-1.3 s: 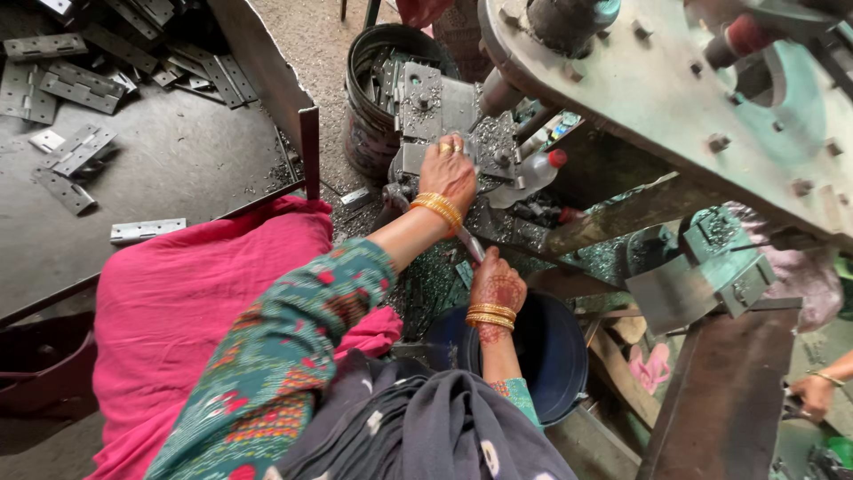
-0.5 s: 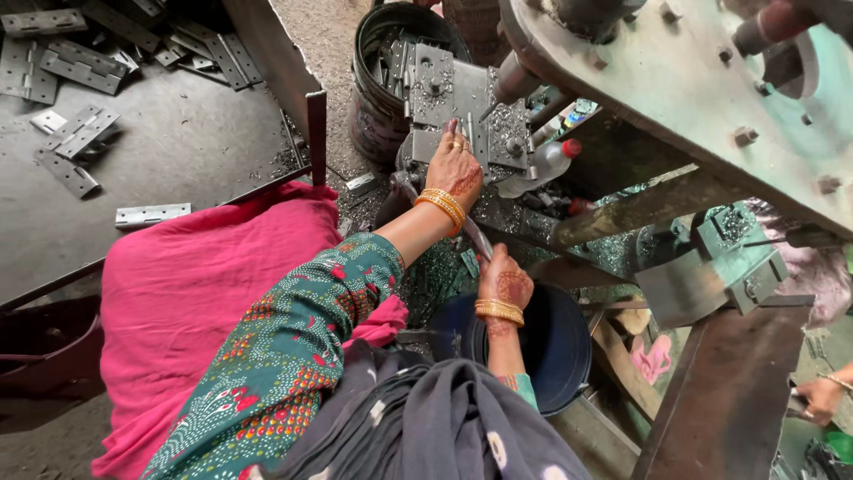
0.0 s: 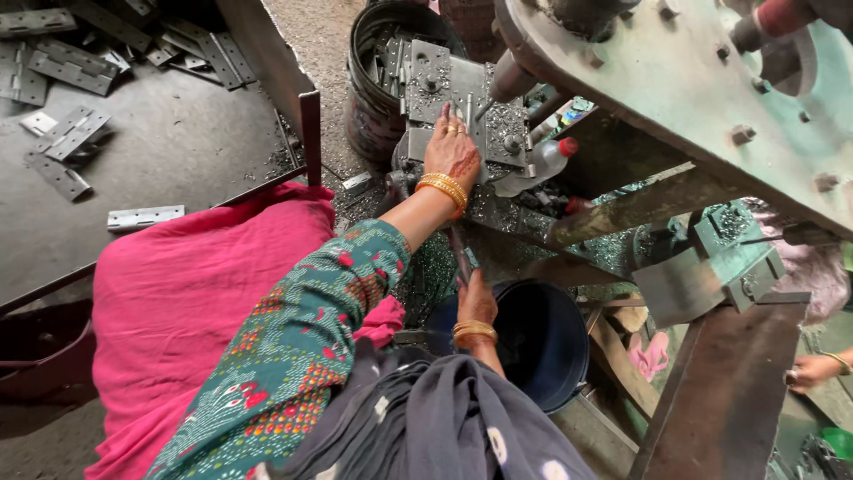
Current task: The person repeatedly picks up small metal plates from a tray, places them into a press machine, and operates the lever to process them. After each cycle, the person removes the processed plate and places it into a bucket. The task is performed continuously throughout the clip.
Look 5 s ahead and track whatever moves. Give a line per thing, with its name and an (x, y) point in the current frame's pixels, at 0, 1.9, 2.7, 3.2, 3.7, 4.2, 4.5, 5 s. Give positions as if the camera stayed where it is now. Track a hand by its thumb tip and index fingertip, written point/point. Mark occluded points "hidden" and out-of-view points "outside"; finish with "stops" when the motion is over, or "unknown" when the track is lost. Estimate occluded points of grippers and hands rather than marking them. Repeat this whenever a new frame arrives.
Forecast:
metal lever handle: (458, 251) (492, 250) (491, 222) (483, 230) (476, 241) (461, 256) (473, 247) (460, 254)
steel hinge: (467, 115) (465, 105) (465, 105) (465, 105) (469, 74) hidden hidden hidden
steel hinge: (73, 132) (45, 130) (452, 140) (467, 140) (468, 122) (467, 109) (468, 101) (470, 94)
steel hinge: (59, 176) (64, 185) (209, 175) stops
left hand: (468, 147)/(460, 129) (114, 133)/(65, 116) (443, 150)/(449, 132) (465, 171)/(456, 167) (463, 151)/(458, 143) (460, 137)/(452, 120) (464, 139)/(459, 127) (462, 127)/(458, 119)
right hand: (467, 274)/(482, 275) (519, 246)/(529, 253) (493, 232)/(514, 221) (486, 250)/(505, 248) (475, 275)/(485, 276) (466, 273)/(479, 280) (469, 280)/(483, 285) (465, 270)/(480, 277)

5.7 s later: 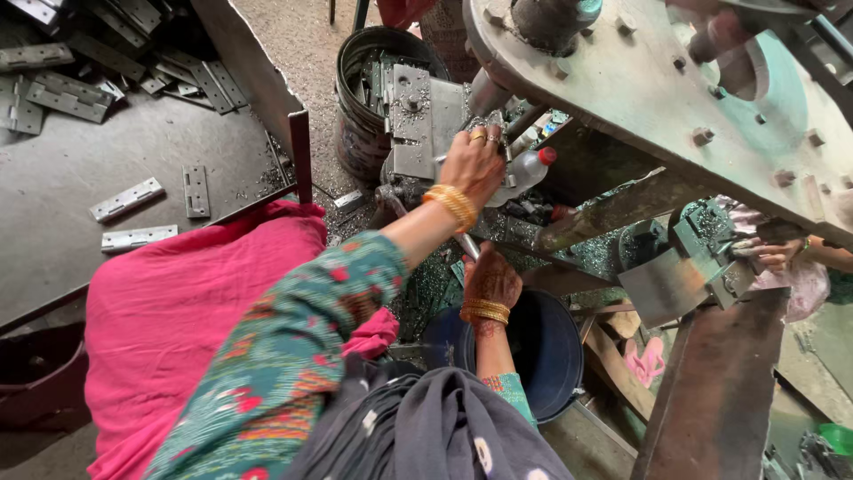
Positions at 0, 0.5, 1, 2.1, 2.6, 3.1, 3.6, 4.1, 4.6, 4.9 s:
metal lever handle: (467, 244) (469, 243) (453, 262) (460, 261) (470, 255) (464, 230) (484, 250) (480, 246) (456, 261) (470, 247)
steel hinge: (482, 128) (458, 155) (461, 146) (457, 106) (461, 112) (461, 112) (461, 112) (461, 112) (460, 100) (459, 97)
steel hinge: (128, 200) (128, 200) (128, 200) (128, 200) (128, 200) (171, 154) (438, 231) (468, 163) (461, 143) (456, 144)
left hand: (487, 159)/(486, 155) (457, 185)/(453, 169) (453, 167)/(447, 144) (457, 144)/(457, 124) (267, 170)/(259, 176) (189, 173)/(180, 160) (440, 225)/(438, 216) (460, 185)/(452, 178) (444, 149)/(433, 134) (451, 171)/(442, 171)
right hand: (467, 256)/(484, 251) (475, 261)/(490, 253) (451, 282)/(464, 284) (464, 285)/(476, 285) (483, 260)/(509, 252) (457, 226)/(472, 215) (444, 248)/(445, 229) (480, 263)/(496, 257) (451, 276)/(464, 279) (465, 267)/(478, 274)

